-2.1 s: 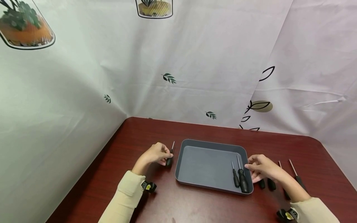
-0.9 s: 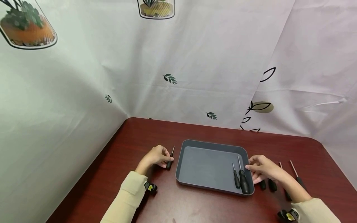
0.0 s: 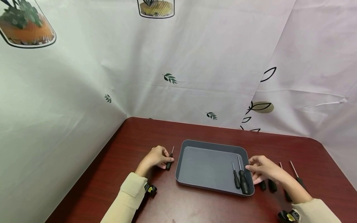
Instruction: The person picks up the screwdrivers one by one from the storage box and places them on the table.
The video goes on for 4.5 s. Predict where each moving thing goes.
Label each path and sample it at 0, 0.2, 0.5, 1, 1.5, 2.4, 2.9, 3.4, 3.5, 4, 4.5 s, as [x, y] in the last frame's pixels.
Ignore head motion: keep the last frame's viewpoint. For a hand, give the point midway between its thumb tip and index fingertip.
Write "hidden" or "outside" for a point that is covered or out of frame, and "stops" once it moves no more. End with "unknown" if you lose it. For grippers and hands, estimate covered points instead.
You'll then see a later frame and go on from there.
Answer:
left hand: [168, 161] [168, 161] [167, 161] [168, 161] [168, 161] [167, 161] [167, 161] [168, 159] [168, 159] [182, 158] [195, 165]

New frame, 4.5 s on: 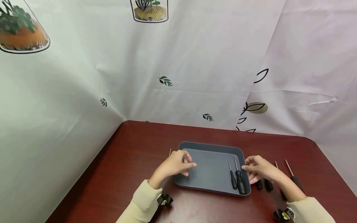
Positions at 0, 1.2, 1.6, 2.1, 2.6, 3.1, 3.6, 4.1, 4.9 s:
left hand: [191, 167] [228, 175] [231, 171] [235, 173] [235, 174] [235, 177] [234, 180] [233, 180] [231, 182]

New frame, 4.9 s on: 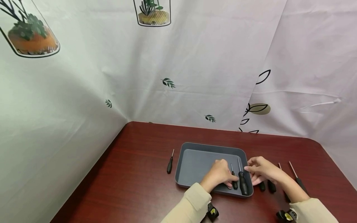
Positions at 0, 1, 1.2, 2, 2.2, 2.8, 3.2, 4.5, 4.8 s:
small black-handled screwdriver: [234, 177] [232, 175] [231, 175] [231, 172] [231, 171] [225, 168] [223, 165] [198, 153] [191, 151]
left hand: [234, 182] [233, 180] [232, 180] [231, 180] [231, 180] [227, 176] [224, 172] [198, 161] [190, 158]

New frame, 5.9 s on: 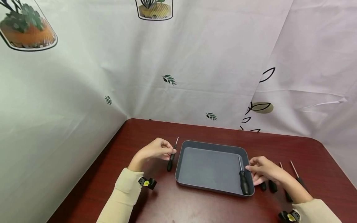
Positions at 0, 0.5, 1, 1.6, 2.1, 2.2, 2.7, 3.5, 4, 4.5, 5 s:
small black-handled screwdriver: [175, 149] [166, 149] [161, 152] [160, 155] [159, 156] [159, 156] stops
left hand: [171, 155] [163, 155] [158, 158] [157, 160] [156, 161] [156, 161] [156, 161] [155, 161] [155, 160] [155, 158] [160, 155]

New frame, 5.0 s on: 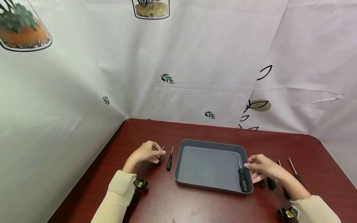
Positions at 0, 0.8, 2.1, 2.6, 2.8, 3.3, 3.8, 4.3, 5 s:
left hand: [159, 155] [181, 158] [215, 165] [229, 167] [232, 168] [239, 177] [239, 178] [243, 180] [244, 180]

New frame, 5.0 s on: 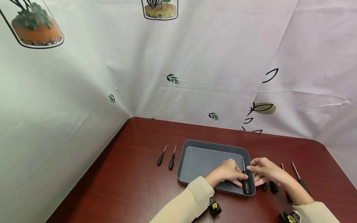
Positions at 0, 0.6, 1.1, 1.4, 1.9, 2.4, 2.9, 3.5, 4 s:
large black-handled screwdriver: [245, 175] [245, 176] [245, 176] [246, 175] [243, 174] [239, 171] [235, 168] [222, 163] [211, 158]
left hand: [246, 182] [246, 180] [247, 180] [247, 180] [244, 179] [240, 176] [235, 173] [221, 167] [209, 163]

